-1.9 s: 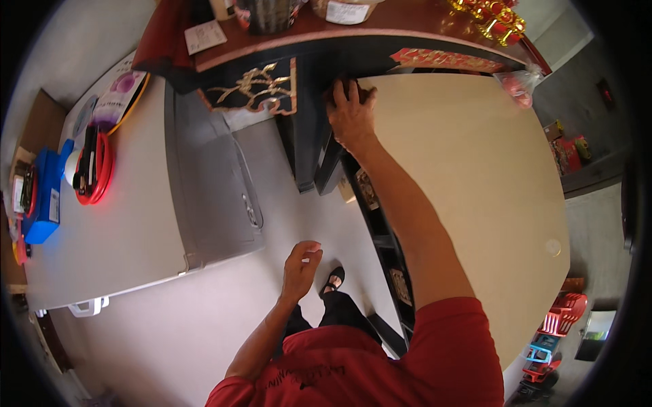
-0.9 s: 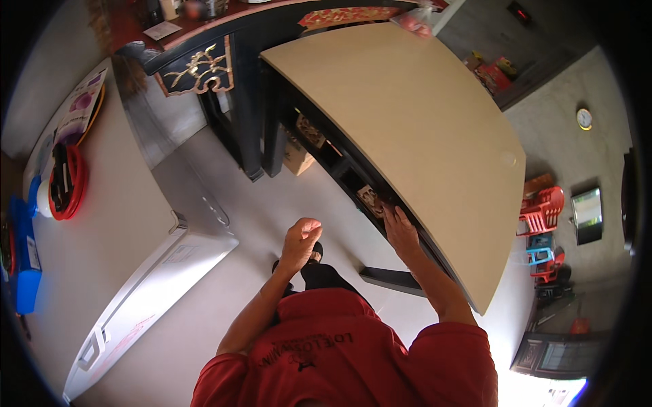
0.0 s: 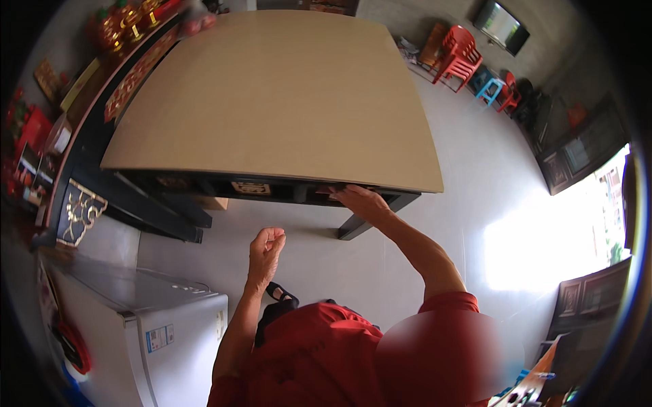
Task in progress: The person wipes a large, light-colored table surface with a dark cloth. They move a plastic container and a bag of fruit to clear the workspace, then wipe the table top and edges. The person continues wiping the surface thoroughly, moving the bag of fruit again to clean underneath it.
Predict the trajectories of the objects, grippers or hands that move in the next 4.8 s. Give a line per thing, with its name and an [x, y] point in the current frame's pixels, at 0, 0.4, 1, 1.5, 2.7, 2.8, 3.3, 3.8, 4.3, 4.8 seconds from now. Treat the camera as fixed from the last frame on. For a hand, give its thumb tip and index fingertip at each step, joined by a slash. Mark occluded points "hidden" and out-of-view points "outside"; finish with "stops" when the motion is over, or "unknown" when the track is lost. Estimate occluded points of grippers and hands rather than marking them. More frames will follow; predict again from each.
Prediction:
dark brown cloth: [334, 190] [416, 224] [395, 228] [422, 175] [399, 128] [399, 137] [397, 201] [375, 191] [373, 153] [380, 182]
left hand: [283, 236]/[282, 233] [354, 221]/[350, 212] [391, 182]/[391, 153] [395, 188]/[393, 156] [418, 165]/[417, 139] [417, 165]/[414, 140] [415, 166]/[412, 138] [415, 170]/[414, 140] [417, 170]/[417, 141] [413, 166]/[414, 138]
right hand: [347, 195]/[333, 185] [426, 214]/[426, 210] [409, 226]/[406, 218] [427, 171]/[426, 164] [397, 132]/[397, 126] [393, 148]/[395, 139] [395, 205]/[399, 186] [378, 188]/[375, 183] [374, 154]/[375, 148] [382, 197]/[378, 185]

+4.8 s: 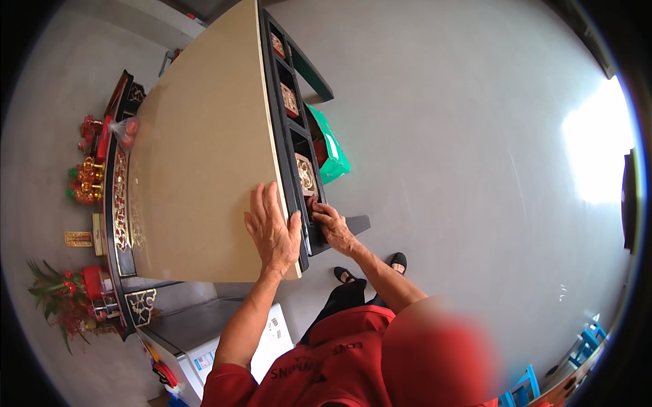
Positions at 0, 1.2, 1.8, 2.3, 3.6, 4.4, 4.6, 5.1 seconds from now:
dark brown cloth: [315, 208] [315, 218] [340, 232] [294, 211] [250, 97] [239, 127] [232, 112] [210, 90]
left hand: [296, 215]/[272, 184] [295, 215]/[271, 185] [297, 217]/[273, 186] [282, 210]/[263, 188] [323, 225]/[284, 195] [257, 151]/[227, 150] [249, 142]/[222, 143] [255, 143]/[224, 149]
right hand: [322, 225]/[312, 213] [321, 223]/[310, 216] [335, 239]/[337, 229] [302, 228]/[298, 200] [255, 97]/[247, 87] [249, 130]/[232, 125] [242, 114]/[225, 108] [215, 93]/[206, 90]

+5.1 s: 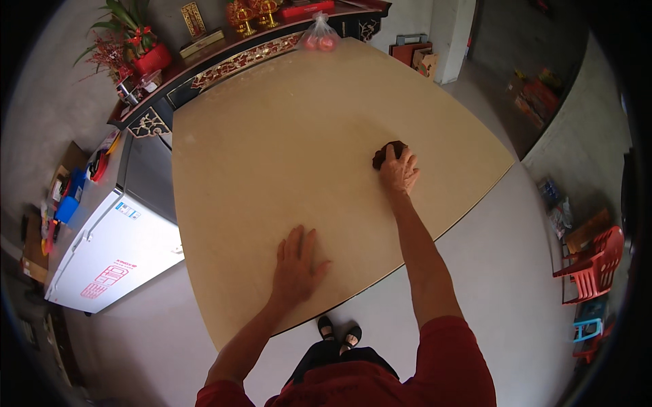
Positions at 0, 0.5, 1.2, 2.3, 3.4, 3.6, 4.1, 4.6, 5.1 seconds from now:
dark brown cloth: [388, 155] [321, 235] [424, 184] [335, 219] [307, 134] [295, 167] [313, 244] [292, 256] [312, 254]
left hand: [327, 264]/[312, 232] [329, 263]/[308, 228] [329, 274]/[316, 243] [332, 269]/[315, 234] [335, 277]/[321, 246] [333, 267]/[311, 232] [309, 249]/[296, 228] [255, 236]/[256, 235] [272, 224]/[260, 214]
right hand: [385, 163]/[387, 149] [327, 249]/[321, 230] [424, 192]/[430, 172] [348, 234]/[334, 212] [313, 137]/[308, 125] [303, 173]/[292, 158] [324, 233]/[314, 225] [323, 261]/[322, 240] [356, 230]/[361, 214]

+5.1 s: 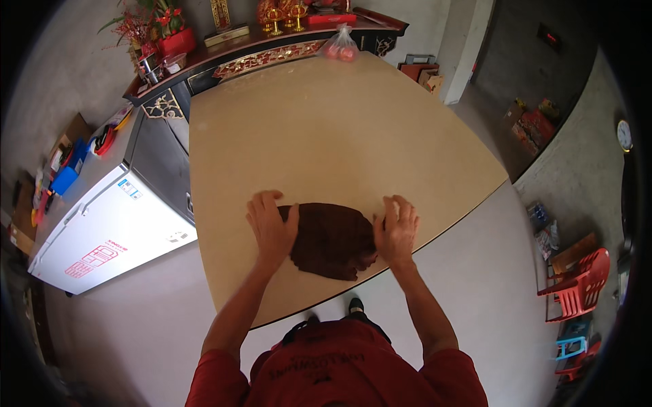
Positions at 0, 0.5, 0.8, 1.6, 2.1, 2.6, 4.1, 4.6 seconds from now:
dark brown cloth: [330, 239] [343, 210] [354, 173] [289, 217] [254, 185] [242, 172] [335, 225] [338, 174]
left hand: [294, 208]/[283, 198] [348, 223]/[345, 197] [363, 183]/[358, 161] [310, 246]/[280, 221] [266, 202]/[235, 178] [249, 185]/[226, 167] [336, 250]/[321, 222] [337, 190]/[327, 166]
right hand: [372, 220]/[377, 206] [357, 227]/[354, 204] [371, 188]/[368, 167] [311, 243]/[295, 219] [263, 193]/[256, 175] [245, 180]/[244, 161] [338, 238]/[336, 211] [339, 183]/[340, 161]

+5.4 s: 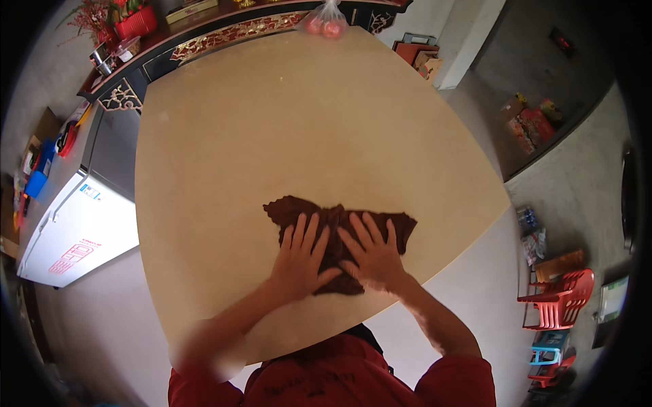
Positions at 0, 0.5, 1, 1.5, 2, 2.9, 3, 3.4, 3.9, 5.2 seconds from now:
dark brown cloth: [337, 239] [352, 142] [363, 122] [395, 203] [395, 253] [425, 136] [424, 133] [462, 176] [438, 235] [465, 210]
left hand: [338, 270]/[326, 228] [356, 163]/[336, 129] [361, 131]/[344, 108] [391, 220]/[385, 189] [385, 276]/[389, 242] [424, 146]/[414, 126] [423, 142]/[415, 123] [456, 182]/[457, 161] [431, 256]/[444, 229] [460, 225]/[470, 204]
right hand: [343, 260]/[343, 229] [358, 157]/[356, 133] [369, 131]/[370, 111] [396, 214]/[403, 187] [392, 267]/[404, 239] [424, 142]/[425, 124] [426, 138]/[427, 123] [464, 181]/[469, 165] [436, 252]/[444, 238] [473, 218]/[489, 208]

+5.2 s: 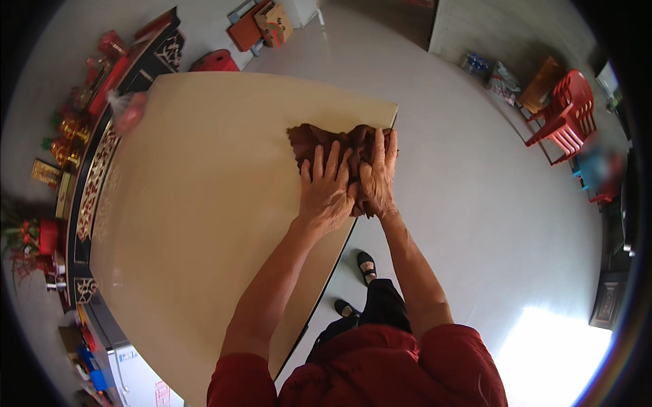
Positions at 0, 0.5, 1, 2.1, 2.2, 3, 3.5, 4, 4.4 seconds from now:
dark brown cloth: [346, 163] [308, 249] [257, 289] [166, 242] [169, 269] [250, 264] [204, 335] [163, 323] [189, 355]
left hand: [352, 186]/[345, 151] [310, 291]/[265, 246] [263, 327]/[218, 304] [268, 323]/[253, 308] [265, 321]/[251, 306] [262, 318]/[236, 307] [234, 381]/[219, 380] [246, 385]/[228, 386] [240, 388]/[224, 387]
right hand: [364, 161]/[379, 130] [287, 259]/[275, 217] [245, 314]/[219, 296] [158, 266]/[144, 258] [169, 297]/[153, 292] [275, 293]/[240, 295] [222, 355]/[202, 358] [162, 340]/[148, 334] [205, 369]/[183, 368]

